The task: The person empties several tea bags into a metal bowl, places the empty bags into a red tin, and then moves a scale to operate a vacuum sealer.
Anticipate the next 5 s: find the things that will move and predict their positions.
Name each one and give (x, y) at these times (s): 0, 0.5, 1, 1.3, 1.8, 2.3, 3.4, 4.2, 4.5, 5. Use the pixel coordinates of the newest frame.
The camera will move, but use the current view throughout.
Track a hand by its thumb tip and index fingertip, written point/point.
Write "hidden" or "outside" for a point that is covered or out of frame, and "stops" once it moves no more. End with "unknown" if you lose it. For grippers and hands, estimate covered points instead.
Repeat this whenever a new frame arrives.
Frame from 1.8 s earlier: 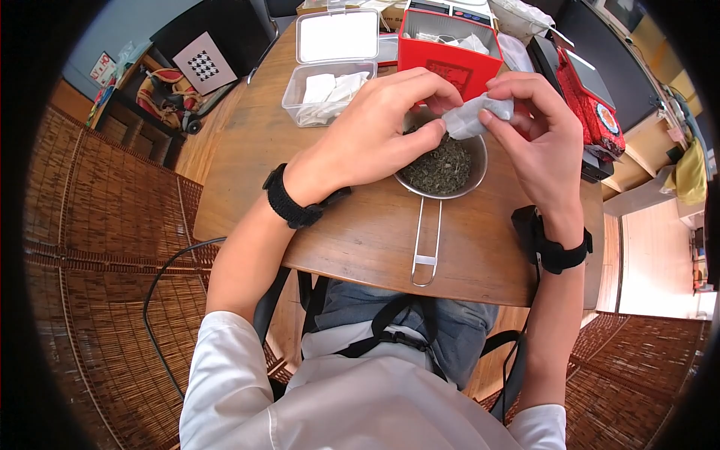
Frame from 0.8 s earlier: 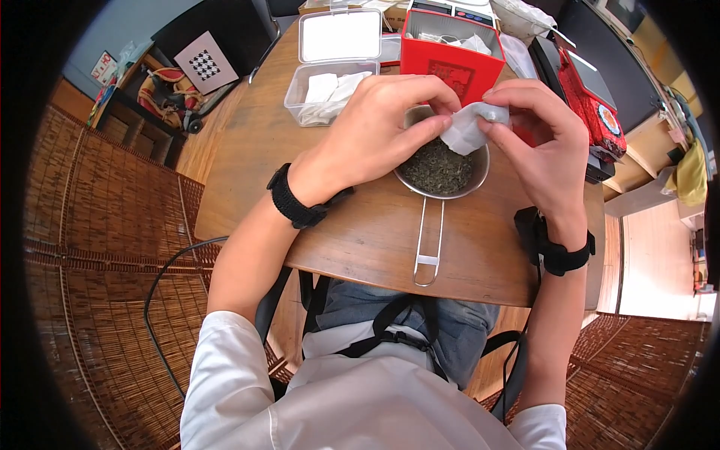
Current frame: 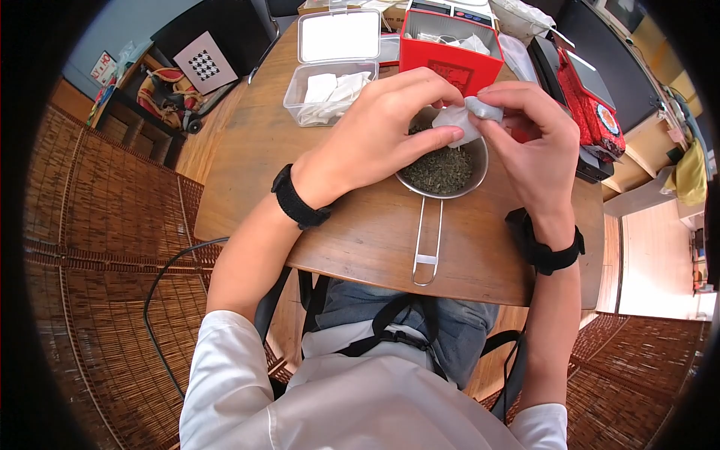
white drawstring tea bag: (465, 119) (457, 115) (451, 116) (451, 120) (462, 115) (456, 123) (456, 115) (449, 108) (449, 110) (456, 113)
left hand: (452, 124)/(456, 104) (452, 117)/(454, 94) (443, 105)/(442, 90) (442, 100)/(441, 86) (450, 114)/(453, 90) (439, 112)/(452, 89) (443, 102)/(453, 83) (431, 99)/(440, 78) (436, 101)/(444, 82) (438, 97)/(444, 85)
right hand: (482, 115)/(483, 95) (473, 120)/(476, 98) (473, 114)/(477, 94) (473, 114)/(479, 100) (474, 114)/(483, 98) (463, 120)/(463, 101) (478, 106)/(482, 102) (476, 113)/(472, 98) (470, 118)/(472, 108) (474, 113)/(477, 107)

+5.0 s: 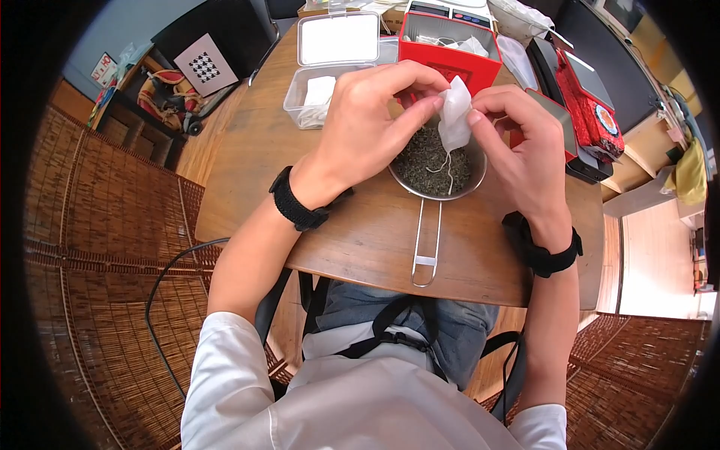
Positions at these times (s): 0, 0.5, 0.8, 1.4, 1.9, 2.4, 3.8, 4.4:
white drawstring tea bag: (454, 115) (452, 110) (456, 110) (443, 113) (453, 104) (450, 102) (365, 83) hidden
left hand: (436, 100)/(442, 87) (440, 108)/(440, 97) (455, 110)/(446, 101) (442, 124)/(443, 102) (433, 104)/(432, 92) (428, 109)/(435, 100) (377, 81)/(362, 85) (469, 42)/(463, 43)

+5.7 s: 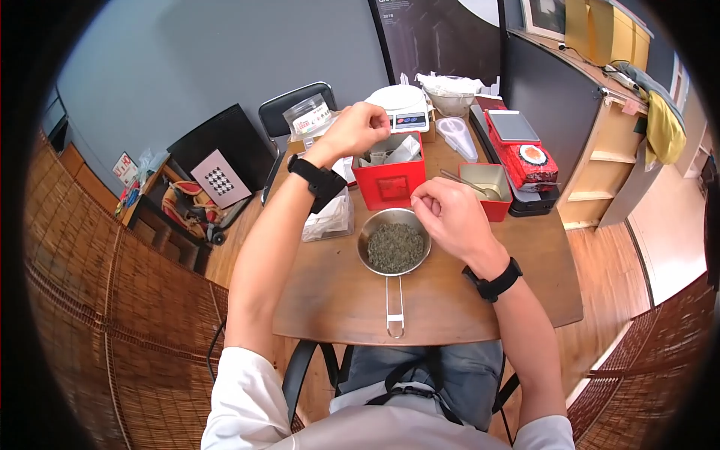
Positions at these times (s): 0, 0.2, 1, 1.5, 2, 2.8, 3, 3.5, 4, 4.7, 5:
white drawstring tea bag: hidden hidden (399, 178) (392, 212) (389, 200) (380, 206) (379, 209) (412, 216) stops
left hand: (386, 135)/(383, 134) (395, 147)/(391, 143) (387, 182)/(389, 184) (389, 226)/(390, 199) (389, 224)/(387, 202) (389, 218)/(386, 210) (391, 220)/(386, 213) (337, 174)/(359, 186) (348, 180)/(364, 194) (354, 183)/(369, 196) unknown
right hand: (419, 201)/(420, 202) (417, 202)/(418, 203) (396, 207)/(402, 177) (394, 226)/(393, 202) (400, 208)/(399, 200) (387, 229)/(386, 199) (390, 223)/(388, 197) (419, 216)/(416, 205) (412, 211)/(409, 198) (411, 208)/(413, 200) (412, 209)/(415, 202)

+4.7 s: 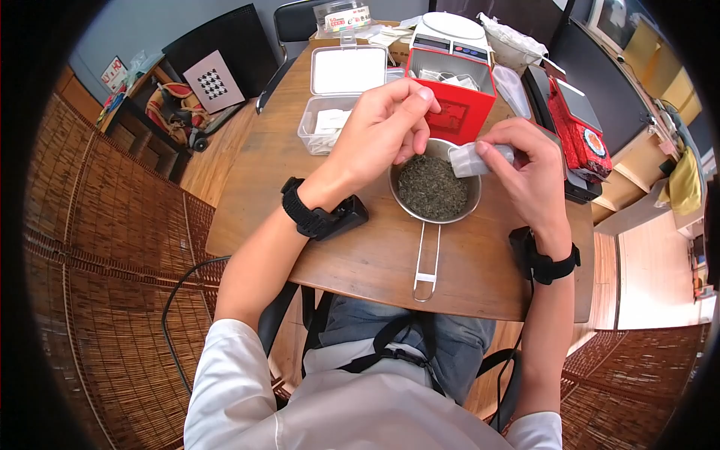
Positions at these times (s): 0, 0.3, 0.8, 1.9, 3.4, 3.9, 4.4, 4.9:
white drawstring tea bag: (476, 159) (478, 161) (476, 161) (462, 153) (464, 155) (462, 153) (471, 144) (467, 152)
right hand: (481, 147)/(484, 139) (481, 149)/(485, 142) (481, 151)/(487, 142) (473, 150)/(481, 131) (485, 152)/(483, 137) (477, 151)/(479, 136) (489, 137)/(494, 122) (490, 145)/(489, 128)

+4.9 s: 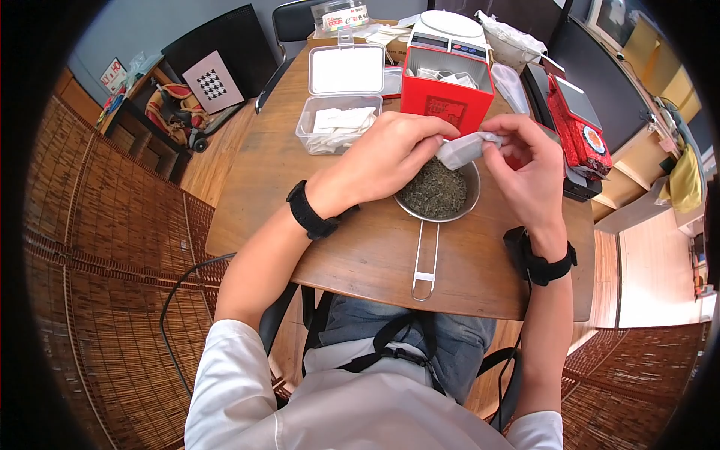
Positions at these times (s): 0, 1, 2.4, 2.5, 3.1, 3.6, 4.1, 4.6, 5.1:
white drawstring tea bag: (465, 150) (461, 156) (455, 150) (455, 145) (455, 153) (459, 144) (456, 145) (455, 145) (439, 116)
left hand: (442, 143)/(455, 131) (447, 149)/(444, 144) (444, 148)/(444, 139) (442, 144)/(441, 134) (445, 146)/(447, 137) (448, 147)/(450, 135) (441, 145)/(443, 137) (444, 148)/(446, 137) (424, 119)/(421, 110)
right hand: (489, 143)/(487, 125) (474, 150)/(475, 143) (465, 156)/(473, 150) (469, 152)/(475, 145) (470, 147)/(478, 142) (472, 148)/(474, 139) (467, 151)/(469, 135) (469, 148)/(470, 135) (470, 145)/(474, 136)

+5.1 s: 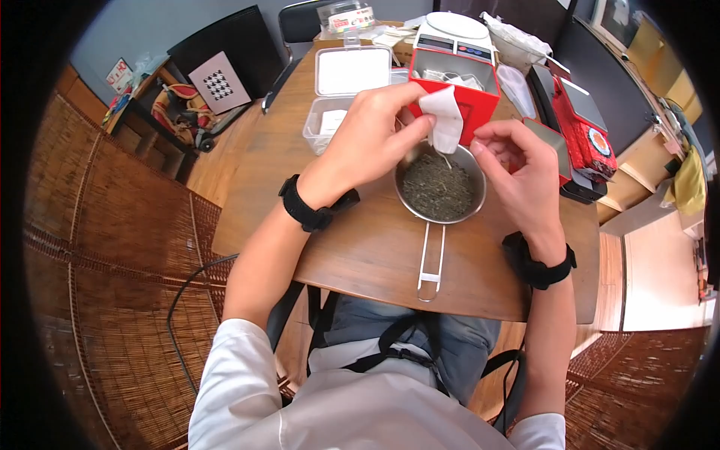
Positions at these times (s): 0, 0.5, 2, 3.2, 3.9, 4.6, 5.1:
white drawstring tea bag: (444, 118) (337, 101) (371, 116) stops
white drawstring tea bag: hidden hidden hidden (518, 116) (482, 149) (475, 159) (471, 159)
left hand: (430, 121)/(427, 112) (328, 91)/(328, 81) (467, 72)/(424, 79) (481, 86)/(491, 113) (416, 97)/(439, 126) (428, 130)/(424, 129) (438, 159)/(433, 152)
right hand: (476, 147)/(480, 137) (472, 156)/(474, 148) (495, 151)/(496, 146) (532, 117)/(514, 104) (483, 144)/(482, 130) (475, 153)/(477, 142) (472, 155)/(476, 145)

